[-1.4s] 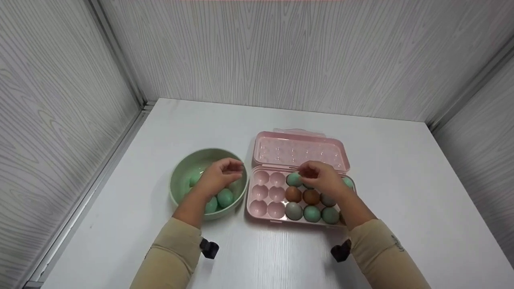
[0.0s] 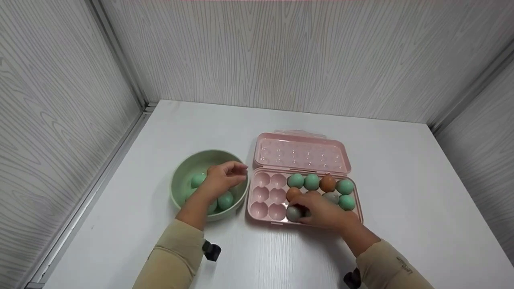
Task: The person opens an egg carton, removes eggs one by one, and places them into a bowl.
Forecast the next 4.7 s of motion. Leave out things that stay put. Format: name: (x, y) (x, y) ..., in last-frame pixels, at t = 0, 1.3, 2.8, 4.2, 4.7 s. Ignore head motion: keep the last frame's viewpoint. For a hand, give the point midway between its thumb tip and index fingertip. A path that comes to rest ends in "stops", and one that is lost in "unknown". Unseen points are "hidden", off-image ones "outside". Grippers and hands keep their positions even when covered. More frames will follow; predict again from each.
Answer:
pale grey egg: (294, 214) (300, 176) (267, 166) (239, 178) (238, 182)
left hand: (244, 170) (250, 165) (268, 163) (238, 174) (238, 179)
right hand: (288, 211) (295, 175) (273, 160) (285, 158) (284, 160)

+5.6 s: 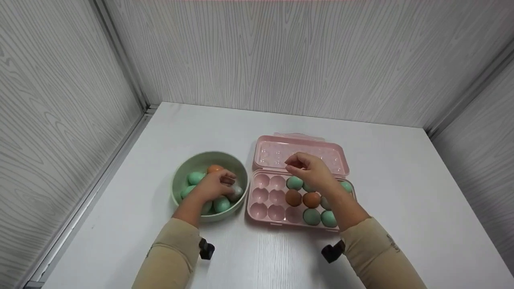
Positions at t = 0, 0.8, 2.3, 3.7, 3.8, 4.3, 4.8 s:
brown egg: (294, 198) (294, 198) (294, 190) (277, 170) (277, 170) (271, 170) (250, 165)
left hand: (233, 180) (233, 169) (247, 171) (276, 168) (276, 167) (270, 167) (249, 162)
right hand: (282, 162) (295, 173) (289, 185) (273, 168) (273, 167) (275, 164) (282, 164)

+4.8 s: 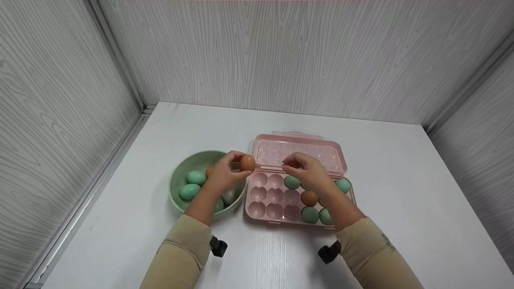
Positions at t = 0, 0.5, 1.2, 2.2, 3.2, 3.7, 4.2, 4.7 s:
brown egg: (247, 164) (237, 168) (236, 172) (232, 184) (236, 187) hidden hidden hidden
left hand: (246, 161) (236, 164) (234, 169) (229, 167) (246, 164) (249, 166) stops
right hand: (279, 163) (281, 164) (280, 165) (280, 166) (294, 166) (291, 175) stops

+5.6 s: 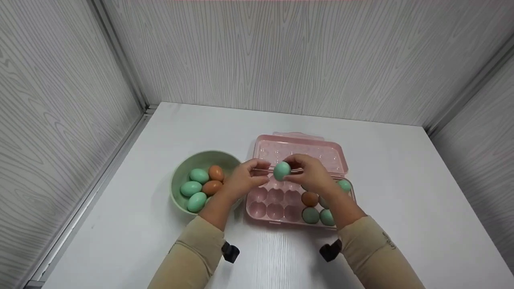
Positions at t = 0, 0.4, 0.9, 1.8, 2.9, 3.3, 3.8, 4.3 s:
mint green egg: (282, 170) (274, 169) (269, 168) (238, 175) (235, 188) stops
left hand: (267, 167) (273, 165) (269, 164) (237, 172) (232, 172) (237, 162) (249, 161) (253, 163)
right hand: (278, 167) (271, 167) (272, 163) (287, 159) (292, 160) (300, 162) (313, 176) (311, 202)

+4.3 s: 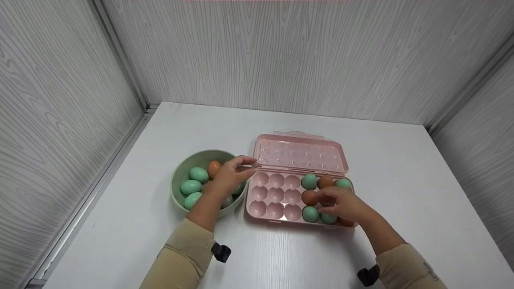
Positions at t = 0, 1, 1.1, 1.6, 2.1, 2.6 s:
mint green egg: (310, 214) (311, 211) (312, 209) (309, 189) (294, 178) (285, 177)
left hand: (253, 162) (259, 167) (259, 167) (263, 168) (274, 173) (281, 173)
right hand: (312, 201) (307, 207) (307, 204) (304, 184) (291, 174) (283, 173)

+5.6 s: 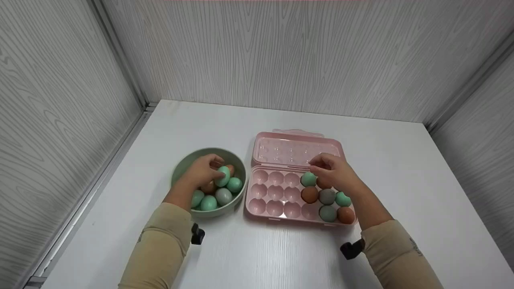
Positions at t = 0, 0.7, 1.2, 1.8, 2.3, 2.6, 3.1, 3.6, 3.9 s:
brown egg: (310, 194) (310, 194) (310, 194) (310, 194) (309, 193) (308, 194) (309, 183) (298, 169) (289, 167)
left hand: (222, 164) (226, 151) (230, 149) (234, 150) (235, 150) (236, 150) (241, 152) (252, 154) (262, 159)
right hand: (305, 163) (312, 168) (311, 180) (307, 187) (303, 191) (303, 190) (304, 179) (294, 166) (285, 164)

